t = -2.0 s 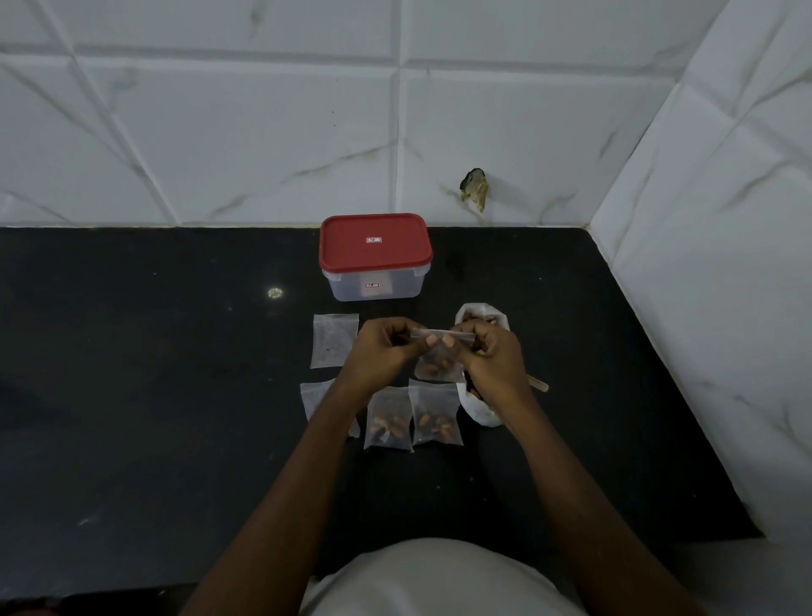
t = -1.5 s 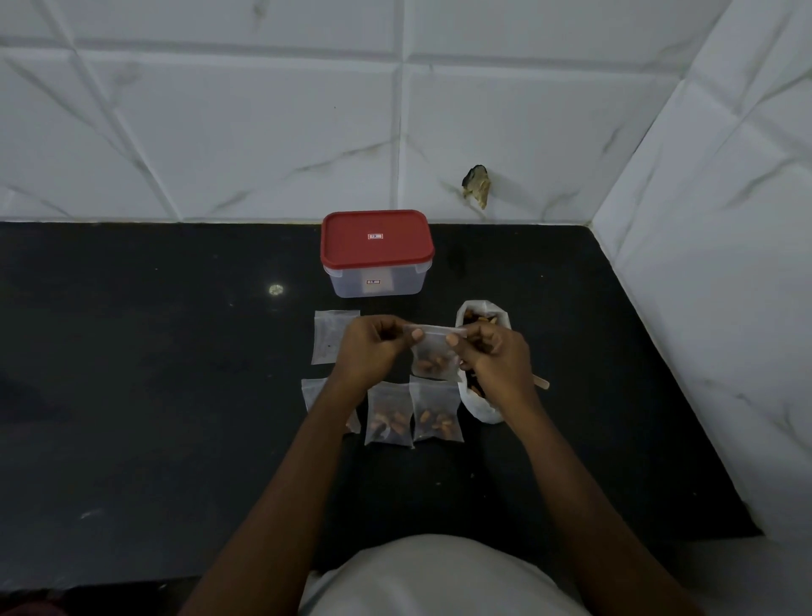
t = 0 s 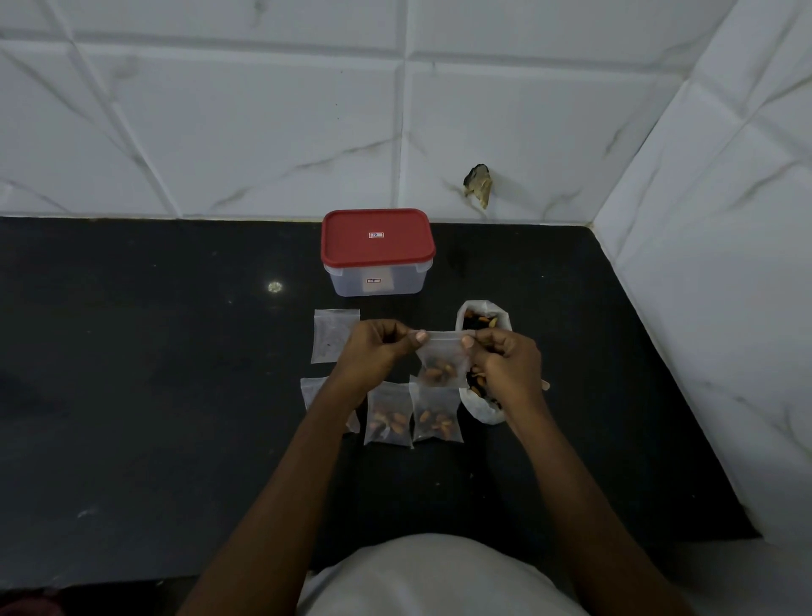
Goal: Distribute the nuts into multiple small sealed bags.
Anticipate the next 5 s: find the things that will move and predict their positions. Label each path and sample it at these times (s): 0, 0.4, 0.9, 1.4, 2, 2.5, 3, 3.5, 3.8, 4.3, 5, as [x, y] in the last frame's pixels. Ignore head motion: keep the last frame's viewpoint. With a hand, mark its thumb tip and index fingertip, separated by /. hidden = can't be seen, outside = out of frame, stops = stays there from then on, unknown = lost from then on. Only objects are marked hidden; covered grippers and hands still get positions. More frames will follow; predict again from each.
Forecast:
small clear zip bag of nuts: [441, 359] [454, 363] [430, 368] [407, 381] [402, 351] [409, 346] stops
small clear zip bag: [334, 334] [334, 334] [334, 334] [334, 334] [334, 334] [349, 338] [394, 320] [416, 349] [426, 360] [432, 369] [445, 365]
left hand: [423, 334]/[421, 345] [442, 357]/[439, 350] [425, 357]/[412, 360] [390, 353]/[391, 356] [386, 323]/[367, 326] [339, 320]/[328, 315] [392, 324]/[398, 302] [417, 340]/[416, 320] [427, 349]/[430, 329] [435, 355]/[441, 328] [453, 387]/[444, 318]
right hand: [464, 339]/[460, 340] [467, 346]/[468, 345] [451, 349]/[452, 353] [433, 352]/[430, 359] [431, 326]/[428, 326] [421, 321]/[416, 315] [413, 324]/[407, 318] [445, 336]/[438, 334] [457, 347]/[448, 344] [462, 363]/[452, 351] [460, 352]/[451, 337]

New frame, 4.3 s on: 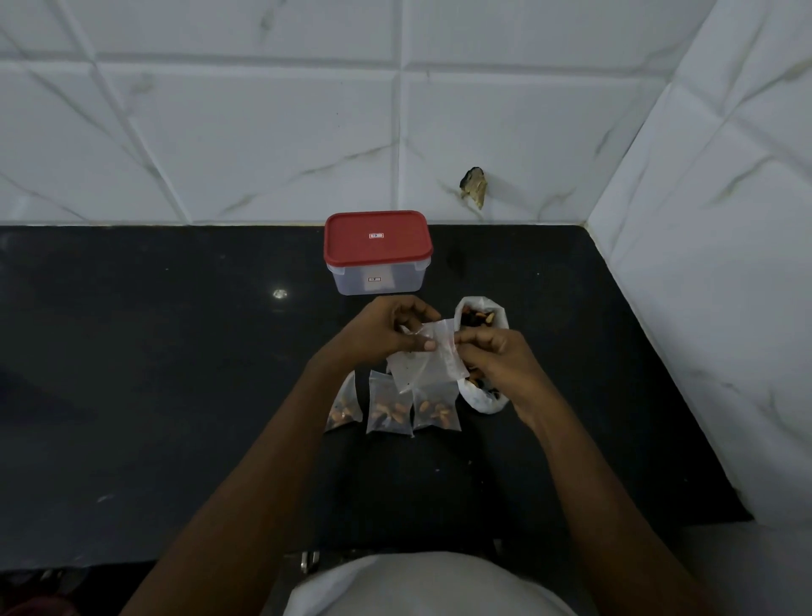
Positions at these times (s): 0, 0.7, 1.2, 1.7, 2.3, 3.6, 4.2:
small clear zip bag: [428, 354] [440, 350] [437, 357] [438, 356] [443, 367] [446, 360] [443, 333]
small wooden spoon: [523, 369] [523, 369] [523, 369] [516, 363] [507, 356] [517, 343] [517, 325]
left hand: [432, 344]/[437, 319] [449, 374]/[440, 310] [454, 375]/[444, 328] [452, 373]/[439, 335] [459, 390]/[440, 333] [464, 375]/[454, 342] [466, 339]/[446, 315]
right hand: [458, 351]/[448, 340] [456, 341]/[446, 327] [457, 346]/[443, 350] [472, 335]/[468, 335] [519, 363]/[517, 368] [541, 334]/[529, 343] [535, 312]/[532, 326]

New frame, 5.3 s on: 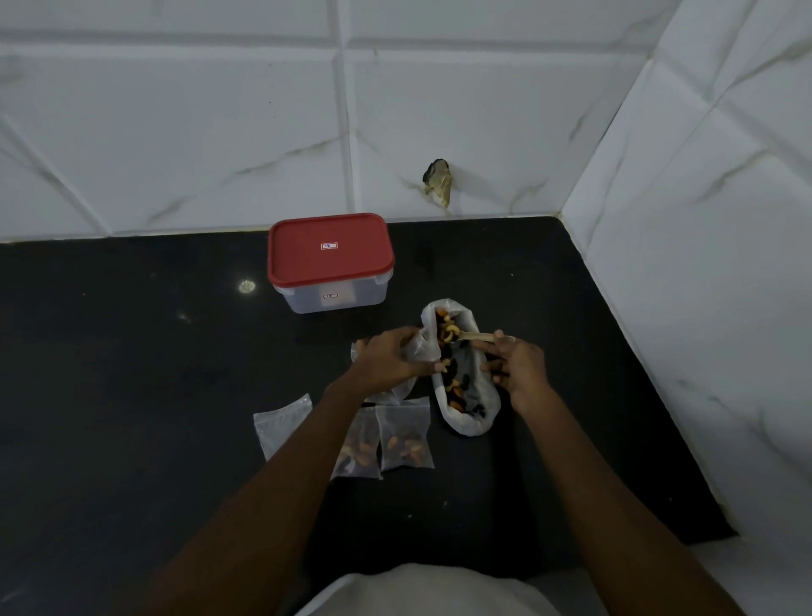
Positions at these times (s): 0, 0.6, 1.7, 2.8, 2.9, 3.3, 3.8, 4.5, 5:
small clear zip bag: [417, 351] [422, 346] [414, 342] [420, 342] [420, 343] [421, 349] [430, 362] [427, 353] [430, 347]
small wooden spoon: [477, 337] [487, 335] [488, 331] [468, 332] [473, 332] [496, 338] [477, 351] [493, 340] [451, 347]
left hand: [448, 362]/[423, 333] [447, 363]/[426, 323] [436, 359]/[425, 333] [434, 361]/[427, 334] [433, 364]/[427, 335] [432, 369]/[426, 338] [440, 387]/[435, 356] [441, 375]/[431, 348] [448, 370]/[438, 342]
right hand: [495, 336]/[482, 341] [510, 331]/[497, 337] [524, 327]/[507, 332] [486, 331]/[476, 336] [494, 331]/[483, 336] [521, 326]/[510, 338] [496, 347]/[486, 352] [521, 337]/[506, 343] [473, 352]/[454, 344]

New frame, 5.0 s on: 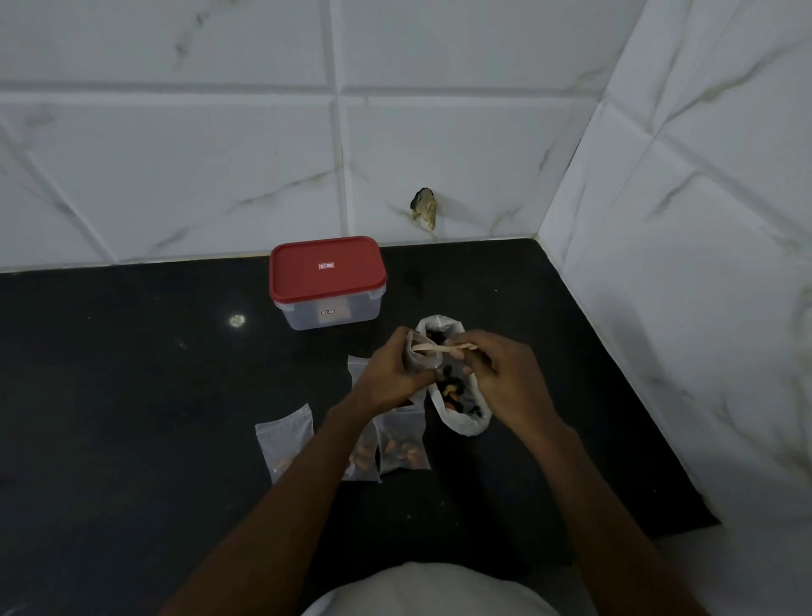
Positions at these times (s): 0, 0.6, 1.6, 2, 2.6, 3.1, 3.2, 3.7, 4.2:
small clear zip bag: [422, 352] [399, 362] [391, 371] [389, 380] [399, 383] stops
small wooden spoon: [441, 348] [472, 361] hidden hidden hidden hidden hidden hidden hidden
left hand: [440, 372]/[430, 347] [424, 359]/[402, 341] [382, 346]/[393, 346] [385, 350]/[392, 356] [393, 357]/[396, 362] [406, 360]/[407, 365] [405, 359]/[406, 365] [395, 357]/[397, 361] [397, 369]/[391, 371]
right hand: [462, 352]/[444, 345] [481, 370]/[484, 368] [412, 334]/[411, 348] [409, 350]/[407, 355] [410, 352]/[407, 354] [421, 356]/[416, 359] [421, 355]/[416, 360] [424, 350]/[420, 355] [420, 359]/[420, 360]

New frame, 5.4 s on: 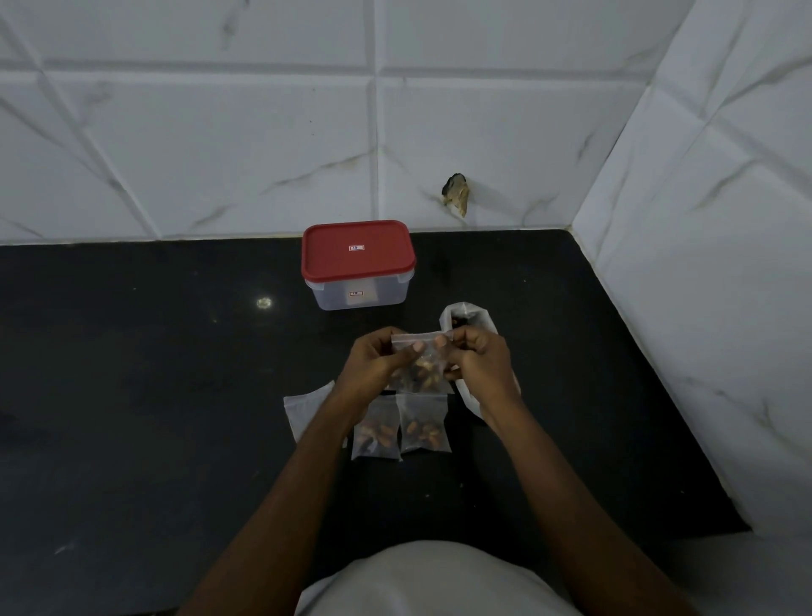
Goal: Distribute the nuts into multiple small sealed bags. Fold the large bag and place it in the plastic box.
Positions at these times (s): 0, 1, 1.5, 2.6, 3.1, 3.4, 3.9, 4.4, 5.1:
small clear zip bag: [422, 363] [416, 380] [383, 378] [360, 379] [336, 371] stops
small wooden spoon: hidden hidden [485, 361] [473, 355] [486, 356] [481, 327] [440, 276] [432, 274] [432, 279]
left hand: [421, 346]/[420, 348] [412, 356]/[409, 365] [369, 354]/[365, 360] [371, 339]/[367, 328] [418, 341]/[414, 338] [407, 337]/[404, 334] [394, 322]/[395, 321] [413, 323]/[413, 325] [457, 332]/[455, 342]
right hand: [438, 341]/[436, 345] [432, 351]/[433, 355] [408, 354]/[404, 357] [471, 344]/[466, 344] [488, 365]/[493, 358] [478, 338]/[485, 338] [433, 280]/[445, 283] [428, 281]/[437, 284] [498, 321]/[491, 331]

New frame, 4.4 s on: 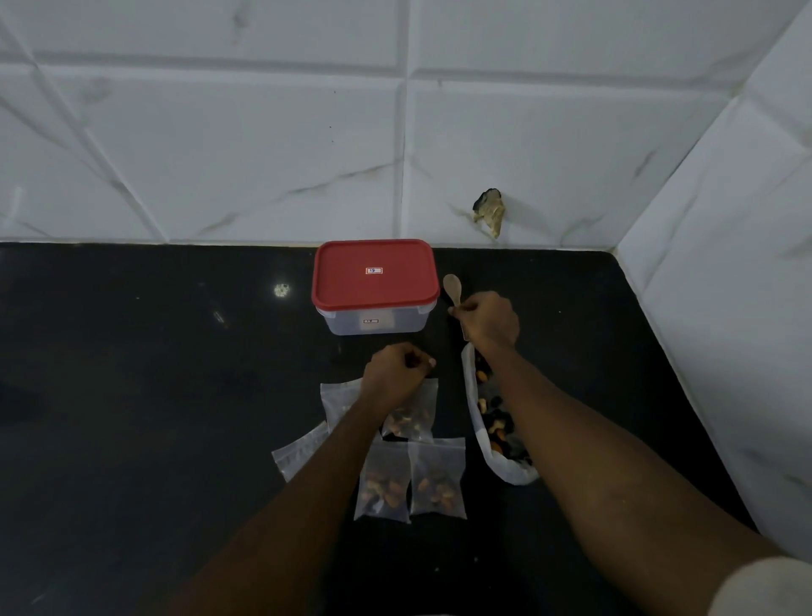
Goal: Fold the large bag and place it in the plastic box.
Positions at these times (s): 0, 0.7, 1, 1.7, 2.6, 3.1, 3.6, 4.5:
large white plastic bag of nuts: [500, 417] [515, 420] [539, 428] [520, 448] [519, 433] [526, 419] [530, 402] [536, 412]
left hand: [432, 360]/[432, 362] [481, 376]/[478, 386] [500, 369]/[496, 381] [499, 373]/[489, 377] [493, 400]/[484, 393] [484, 416]/[484, 416] [484, 400]/[473, 384] [495, 424]/[477, 389]
right hand: [452, 309]/[461, 312] [528, 363]/[519, 373] [544, 364]/[539, 371] [537, 375]/[529, 386] [540, 409]/[539, 409] [554, 415]/[540, 415] [550, 406]/[558, 407] [548, 438]/[563, 420]

